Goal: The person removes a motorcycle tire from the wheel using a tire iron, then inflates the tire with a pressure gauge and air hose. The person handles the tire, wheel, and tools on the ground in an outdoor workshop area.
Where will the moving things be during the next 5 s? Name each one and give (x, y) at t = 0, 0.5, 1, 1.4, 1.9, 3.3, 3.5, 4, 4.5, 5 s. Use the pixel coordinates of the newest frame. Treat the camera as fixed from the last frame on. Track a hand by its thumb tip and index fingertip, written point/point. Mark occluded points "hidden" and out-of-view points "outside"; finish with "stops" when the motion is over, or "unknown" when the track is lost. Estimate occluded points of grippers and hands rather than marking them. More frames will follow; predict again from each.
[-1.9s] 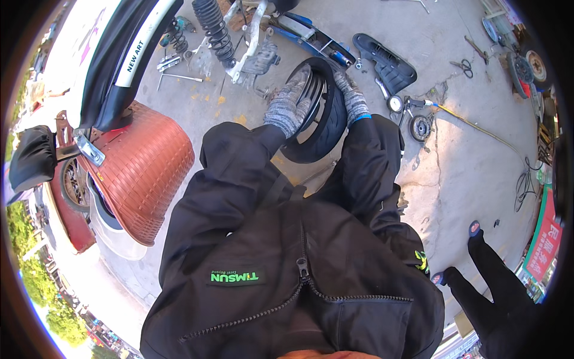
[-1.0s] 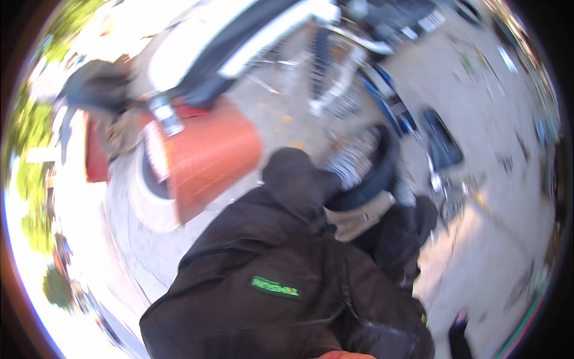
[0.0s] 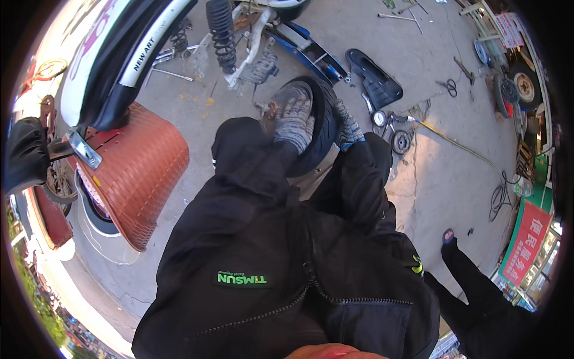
black scooter tire with hub-motor wheel: (303, 124) (306, 129) (299, 121) (307, 118) (306, 119) (300, 118) (297, 125) (287, 127) (277, 127) (259, 123)
long shiny tire iron: hidden hidden hidden hidden hidden (338, 174) (338, 174) (331, 178) (352, 175) (334, 141)
left hand: (310, 120)/(306, 100) (323, 126)/(321, 108) (313, 113)/(310, 97) (319, 121)/(316, 100) (322, 127)/(320, 104) (301, 134)/(287, 99) (297, 128)/(283, 93) (284, 131)/(268, 95) (267, 142)/(253, 107) (243, 148)/(228, 108)
right hand: (339, 103)/(328, 100) (346, 111)/(328, 109) (328, 111)/(326, 109) (348, 106)/(330, 106) (340, 111)/(335, 122) (349, 131)/(358, 130) (315, 176)/(317, 175) (307, 174)/(316, 180) (326, 175)/(327, 169) (315, 135)/(313, 130)

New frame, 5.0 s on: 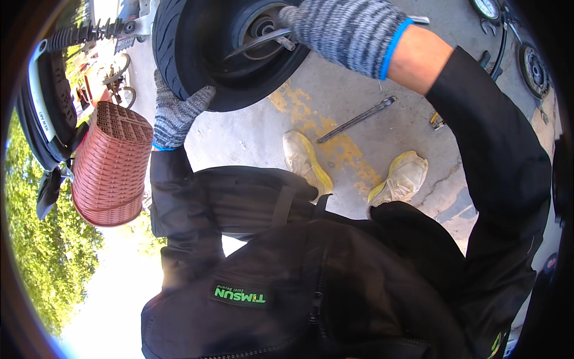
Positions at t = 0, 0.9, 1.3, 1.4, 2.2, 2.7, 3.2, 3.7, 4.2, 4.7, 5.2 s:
black scooter tire with hub-motor wheel: (235, 45) (228, 54) (244, 39) (245, 37) (252, 24) (249, 30) (247, 35) (248, 36) (261, 37) outside (252, 8)
long shiny tire iron: (318, 25) (272, 23) (292, 79) (285, 87) (258, 8) (250, 131) (214, 168) (323, 74) (418, 91) (411, 95) (411, 95)
flat dark steel tire iron: (356, 119) (356, 119) (356, 119) (356, 119) (356, 119) (356, 119) (356, 119) (356, 119) (356, 119) (364, 118) (340, 122)
left hand: (212, 91)/(174, 56) (205, 111)/(185, 76) (212, 81)/(178, 55) (211, 69)/(174, 50) (219, 50)/(190, 24) (214, 51)/(192, 31) (222, 40)/(196, 28) (220, 50)/(196, 36) (222, 39)/(193, 17) (230, 21)/outside (227, 15)/outside
right hand: (320, 27)/(322, 19) (265, 39)/(273, 31) (287, 91)/(297, 109) (288, 93)/(293, 114) (333, 21)/(328, 40) (266, 164)/(251, 160) (202, 178)/(192, 182) (355, 77)/(354, 69) (433, 97)/(436, 91) (340, 132)/(344, 129) (354, 130)/(355, 120)

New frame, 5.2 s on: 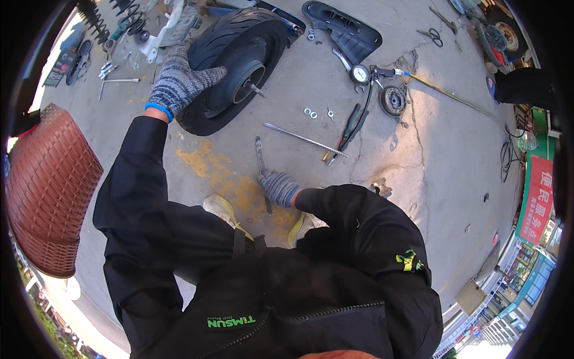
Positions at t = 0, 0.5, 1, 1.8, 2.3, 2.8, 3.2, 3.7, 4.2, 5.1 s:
black scooter tire with hub-motor wheel: (233, 72) (236, 78) (223, 83) (223, 82) (229, 77) (225, 79) (220, 83) (223, 83) (228, 79) (240, 80)
flat dark steel tire iron: (263, 174) (252, 182) (291, 135) (276, 102) (272, 122) (275, 128) (275, 129) (275, 132) (272, 128) (279, 129)
left hand: (220, 70)/(188, 40) (221, 95)/(195, 60) (211, 77)/(188, 43) (204, 74)/(180, 43) (212, 72)/(176, 59) (203, 65)/(172, 50) (195, 80)/(156, 61) (198, 77)/(165, 55) (207, 71)/(174, 51) (226, 88)/(195, 68)
right hand: (264, 188)/(263, 180) (259, 184)/(261, 181) (296, 140)/(296, 135) (275, 105)/(277, 103) (271, 132)/(282, 133) (270, 135)/(280, 136) (269, 137)/(279, 138) (274, 149)/(281, 148) (260, 124)/(266, 127) (272, 130)/(275, 135)

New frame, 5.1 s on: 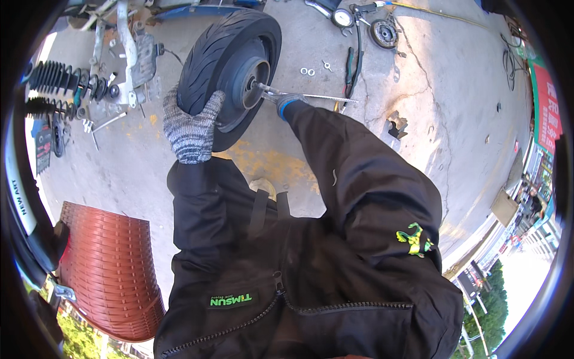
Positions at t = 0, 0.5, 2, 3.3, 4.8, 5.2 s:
black scooter tire with hub-motor wheel: (230, 79) (221, 81) (232, 80) (235, 71) (219, 92) (221, 86)
long shiny tire iron: (318, 97) (308, 95) (274, 122) (177, 28) (189, 39) (276, 63)
flat dark steel tire iron: (283, 99) (275, 109) stops
left hand: (220, 94)/(179, 87) (217, 132)/(177, 116) (234, 133)/(199, 117) (232, 116)/(204, 104) (204, 107)/(170, 97) (203, 106)/(172, 98)
right hand: (274, 98)/(279, 101) (326, 97)/(331, 90) (291, 127)/(293, 121) (249, 59)/(243, 46) (220, 12)/outside (295, 67)/(299, 46)

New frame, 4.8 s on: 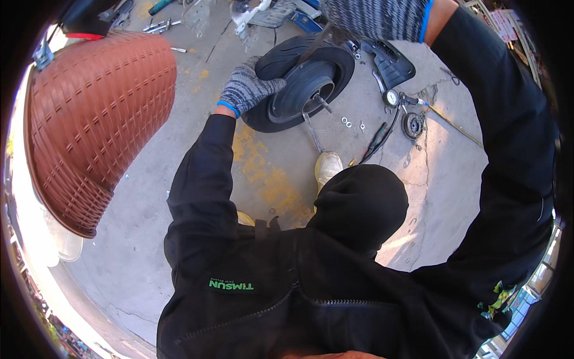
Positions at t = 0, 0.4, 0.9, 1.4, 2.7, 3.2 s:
long shiny tire iron: (330, 29) (360, 91) (320, 106) (367, 107) (349, 113) (286, 116)
left hand: (285, 83)/(258, 58) (283, 83)/(258, 61) (283, 80)/(259, 60) (280, 95)/(257, 69) (270, 83)/(258, 66) (267, 79)/(252, 61)
right hand: (357, 31)/(359, 23) (368, 103)/(374, 92) (319, 121)/(315, 119) (374, 121)/(378, 118) (356, 107)/(367, 111) (284, 130)/(278, 132)

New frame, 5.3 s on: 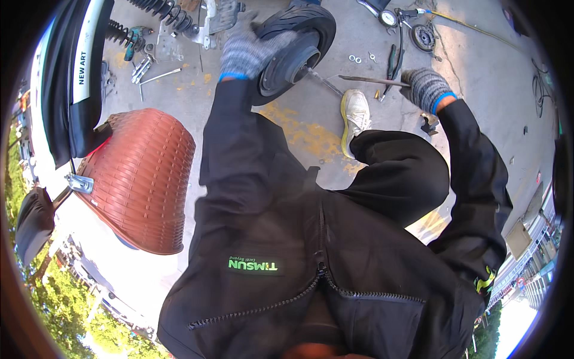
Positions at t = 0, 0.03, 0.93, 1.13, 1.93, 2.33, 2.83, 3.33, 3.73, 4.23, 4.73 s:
black scooter tire with hub-motor wheel: (291, 54) (289, 53) (282, 51) (285, 51) (284, 47) (281, 40) (282, 46) (293, 37) (290, 36) stops
long shiny tire iron: (395, 83) (398, 85) (320, 126) (324, 130) (320, 118) (326, 117) (306, 118) (331, 87) (316, 113) (279, 77) (280, 84)
left hand: (287, 48)/(250, 24) (286, 50)/(248, 24) (263, 97)/(241, 74) (265, 98)/(244, 73) (265, 85)/(247, 79) (260, 60)/(223, 38) (266, 35)/(233, 26) (309, 8)/outside (302, 16)/(274, 3) (295, 13)/(270, 3) (292, 14)/(267, 5)
right hand: (401, 83)/(405, 75) (407, 91)/(407, 82) (328, 134)/(326, 124) (334, 136)/(331, 126) (329, 125)/(328, 116) (340, 133)/(336, 117) (318, 130)/(319, 120) (334, 106)/(330, 102) (320, 132)/(309, 133) (277, 84)/(264, 92) (280, 102)/(281, 100)

